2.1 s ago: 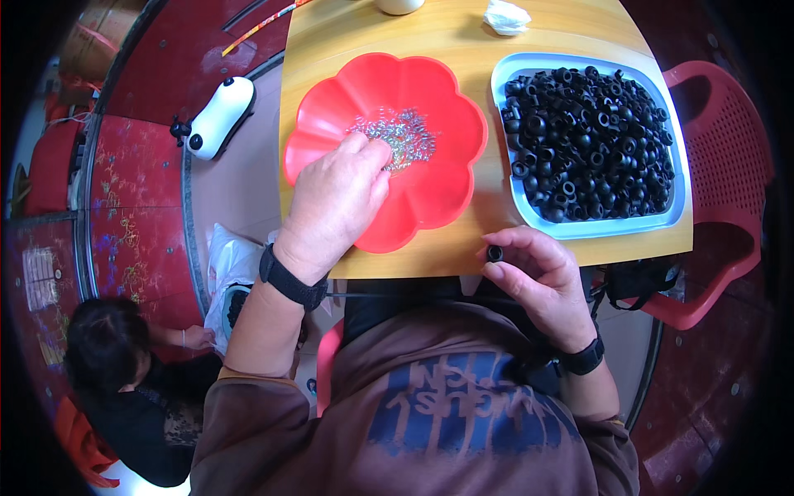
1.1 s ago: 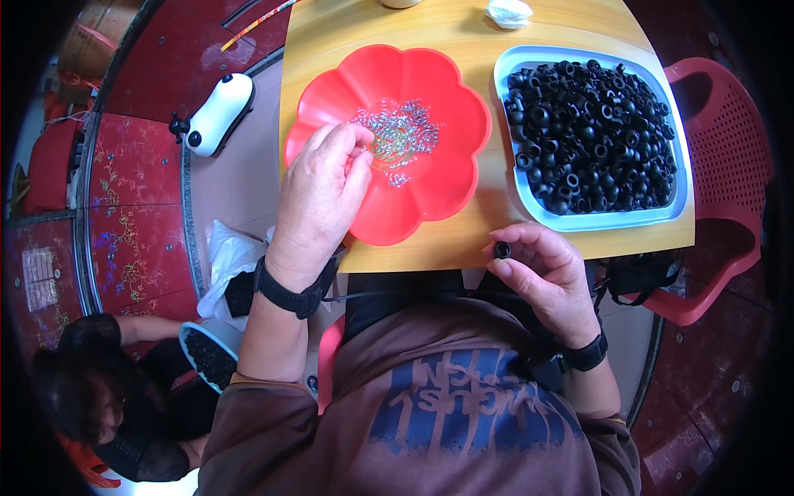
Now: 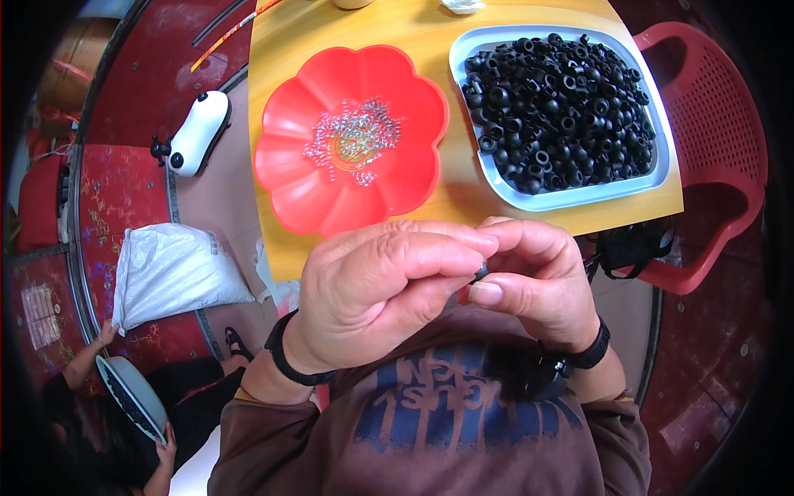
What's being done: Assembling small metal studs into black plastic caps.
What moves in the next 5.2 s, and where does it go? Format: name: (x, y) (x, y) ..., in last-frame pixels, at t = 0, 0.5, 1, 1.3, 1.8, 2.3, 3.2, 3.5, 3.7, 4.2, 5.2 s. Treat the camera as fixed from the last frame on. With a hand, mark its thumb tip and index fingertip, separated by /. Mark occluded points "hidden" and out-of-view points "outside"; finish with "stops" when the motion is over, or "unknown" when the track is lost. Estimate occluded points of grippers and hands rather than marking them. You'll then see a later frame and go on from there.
round black plastic cap: (480, 270) (502, 268) (521, 266) (535, 236) (544, 230) (554, 246) (528, 283) (541, 278) (544, 285) stops
small metal spring stud: (474, 278) (499, 272) (520, 267) (533, 236) (543, 229) (552, 246) hidden hidden hidden hidden hidden
small black plastic insert: hidden hidden hidden hidden (523, 151) (531, 229) (531, 286) (533, 284) stops
left hand: (457, 275)/(461, 264) (485, 302)/(499, 274) (487, 244)/(513, 219) (518, 168)/(519, 153) (516, 162)/(523, 143) (516, 245)/(527, 213) (521, 290)/(523, 257) (542, 293)/(548, 263) (542, 294)/(556, 264) (525, 291)/(541, 257) (526, 291)/(532, 256)
right hand: (480, 294)/(469, 239) (498, 299)/(483, 260) (524, 285)/(501, 251) (538, 249)/(528, 212) (544, 245)/(541, 220) (557, 267)/(556, 229) (526, 303)/(528, 263) (538, 296)/(539, 263) (553, 293)/(546, 267) (559, 292)/(546, 269) (540, 311)/(543, 275)

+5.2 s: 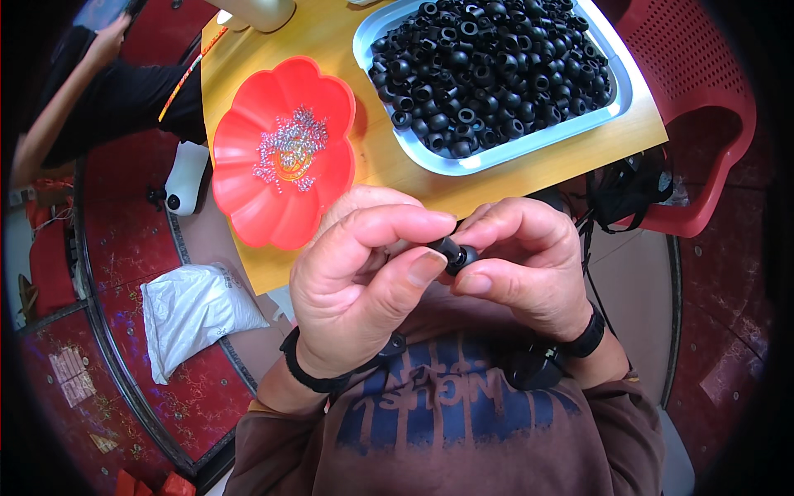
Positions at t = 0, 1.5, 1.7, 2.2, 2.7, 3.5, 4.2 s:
round black plastic cap: (462, 258) (461, 253) (461, 249) (471, 249) (473, 248) (461, 257) (446, 267)
small black plastic insert: (445, 248) (452, 230) (453, 228) (455, 239) hidden hidden hidden
left hand: (434, 262)/(431, 223) (432, 247)/(445, 208) (436, 242)/(450, 206) (438, 246)/(444, 216) (437, 256)/(454, 234) (436, 273)/(458, 232) (439, 280)/(435, 238)
right hand: (469, 283)/(463, 242) (481, 260)/(467, 237) (483, 256)/(466, 232) (464, 275)/(468, 235) (458, 278)/(472, 236) (463, 268)/(455, 246) (465, 271)/(445, 240)

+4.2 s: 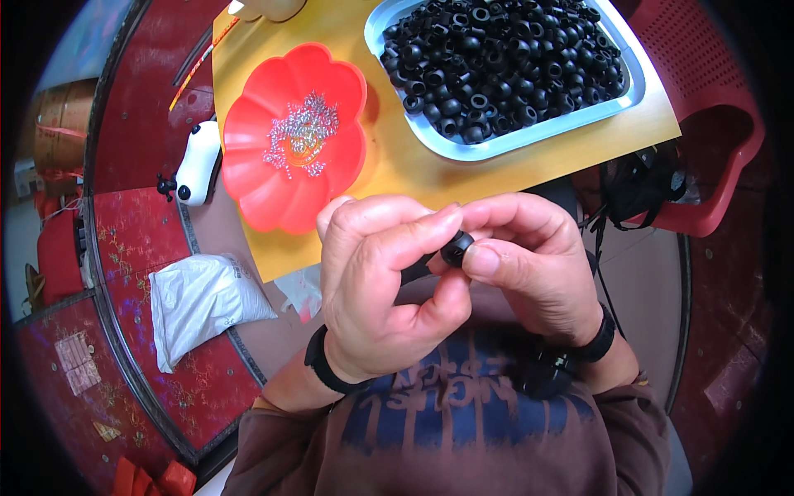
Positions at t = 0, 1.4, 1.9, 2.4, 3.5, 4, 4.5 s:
round black plastic cap: (457, 249) (461, 262) (462, 255) hidden hidden (445, 281) (443, 285)
left hand: (449, 264)/(445, 218) (459, 267)/(462, 224) (467, 271)/(447, 202) (477, 279)/(400, 257) (465, 309)/(411, 279) (476, 307)/(405, 277) (478, 305)/(401, 278)
right hand: (476, 254)/(456, 221) (480, 244)/(446, 241) (482, 242)/(450, 231) (458, 255)/(431, 250) (444, 262)/(454, 297) (448, 252)/(435, 292) (449, 247)/(446, 298)

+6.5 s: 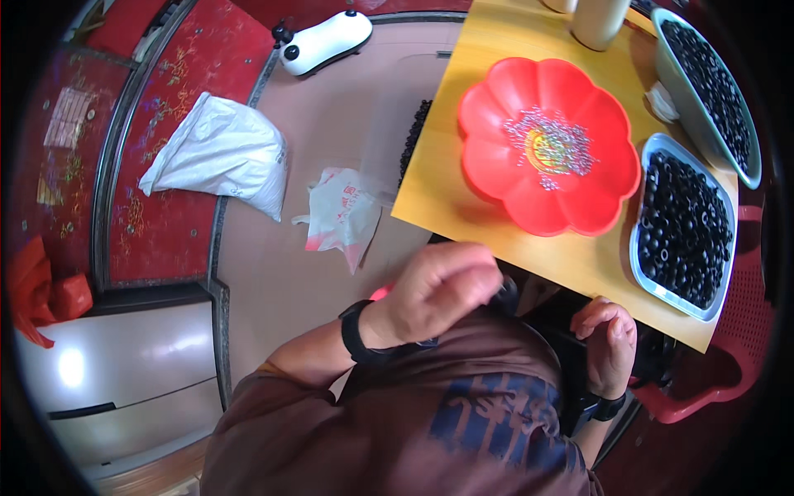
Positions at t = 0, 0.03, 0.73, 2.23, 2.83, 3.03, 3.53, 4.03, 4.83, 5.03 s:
left hand: (483, 275)/(486, 284) (455, 253)/(464, 263) (389, 168)/(401, 156) (617, 228)/(602, 239) (617, 234)/(608, 239) (613, 242)/(605, 248) (530, 184)/(544, 213) (678, 236)/(686, 222) (680, 282)/(694, 255) (669, 288)/(696, 260)
right hand: (619, 322)/(585, 329) (615, 321)/(583, 328) (614, 318)/(597, 317) (635, 345)/(619, 323) (635, 336)/(618, 313) (653, 330)/(637, 310) (664, 340)/(666, 328) (667, 298)/(686, 288) (685, 297)/(701, 263) (684, 302)/(701, 260)

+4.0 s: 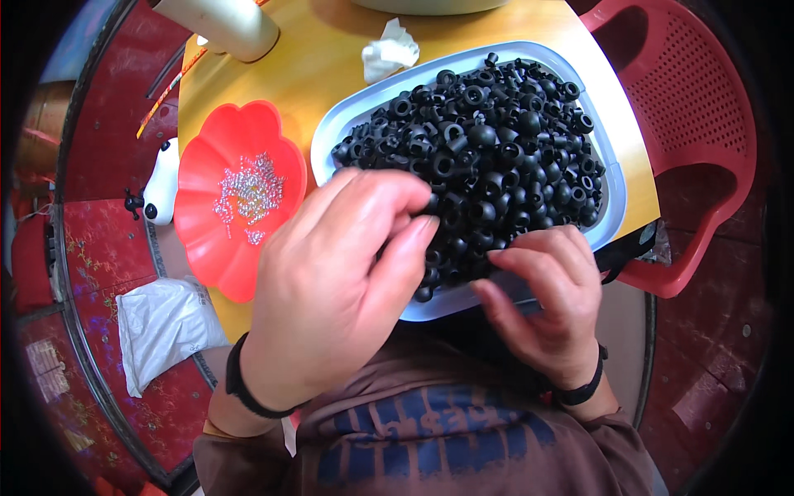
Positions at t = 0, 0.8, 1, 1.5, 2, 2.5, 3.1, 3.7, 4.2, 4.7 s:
round black plastic cap: hidden (452, 289) (454, 301) (465, 358) (558, 339) (542, 319) (533, 325) (476, 323) (481, 324) (482, 315)
left hand: (410, 238)/(412, 206) (438, 307)/(442, 255) (434, 316)/(440, 270) (263, 277)/(258, 264) (428, 307)/(439, 284) (405, 261)/(405, 244) (418, 248)/(416, 230) (428, 339)/(443, 294) (415, 304)/(431, 272) (337, 272)/(332, 245)
right hand: (492, 282)/(508, 261) (467, 317)/(475, 249) (459, 333)/(455, 260) (463, 379)/(462, 337) (557, 359)/(559, 318) (541, 338)/(545, 303) (529, 339)/(535, 311) (472, 354)/(479, 305) (475, 350)/(479, 305) (480, 339)/(484, 294)

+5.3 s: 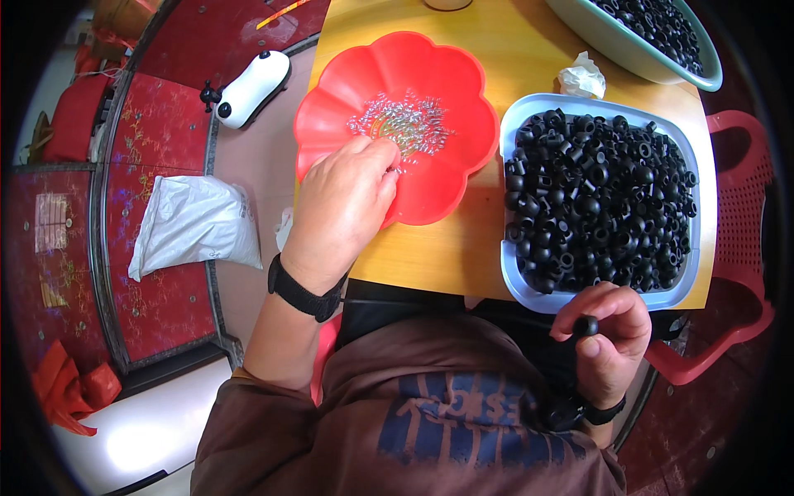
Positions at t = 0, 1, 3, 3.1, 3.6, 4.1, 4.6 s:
round black plastic cap: (586, 327) (560, 310) (554, 316) (556, 316) (557, 331) (555, 376) (558, 372)
small metal spring stud: hidden (391, 182) (551, 307) (551, 317) (551, 351) (550, 378) (552, 374)
left hand: (388, 174)/(384, 163) (386, 193)/(387, 183) (533, 306)/(543, 286) (533, 306)/(547, 291) (521, 356)/(541, 342) (468, 242)/(481, 221) (522, 251)/(544, 233)
right hand: (580, 349)/(593, 310) (552, 335)/(566, 294) (548, 338)/(563, 293) (549, 337)/(562, 293) (547, 358)/(557, 313) (555, 396)/(557, 364) (558, 395)/(562, 361)

